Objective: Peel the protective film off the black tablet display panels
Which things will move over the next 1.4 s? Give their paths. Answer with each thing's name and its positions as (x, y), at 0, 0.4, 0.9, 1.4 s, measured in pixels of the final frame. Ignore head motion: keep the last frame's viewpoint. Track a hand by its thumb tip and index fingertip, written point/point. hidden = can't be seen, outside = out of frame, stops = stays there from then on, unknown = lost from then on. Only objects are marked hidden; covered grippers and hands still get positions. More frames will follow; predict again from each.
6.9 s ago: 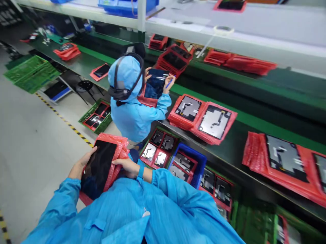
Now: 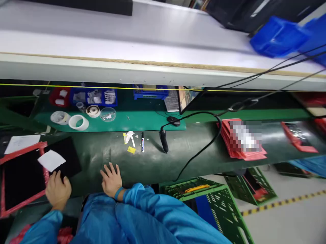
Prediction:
left hand: (67, 177)/(59, 169) (68, 176)/(60, 168) (69, 178)/(66, 171) (57, 183)/(53, 180)
right hand: (102, 181)/(100, 171) (103, 182)/(100, 173) (105, 183)/(101, 177) (106, 183)/(103, 177)

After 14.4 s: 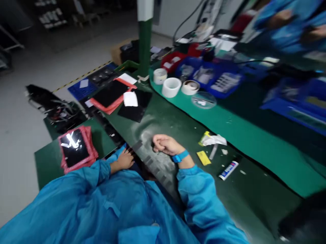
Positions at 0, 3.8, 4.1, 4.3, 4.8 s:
black tablet display panel: hidden hidden (191, 121) (218, 123) (230, 108)
right hand: (158, 148)/(156, 145) (155, 146)/(151, 142) (187, 129)/(184, 129) (278, 132)/(255, 124) (300, 101)/(286, 96)

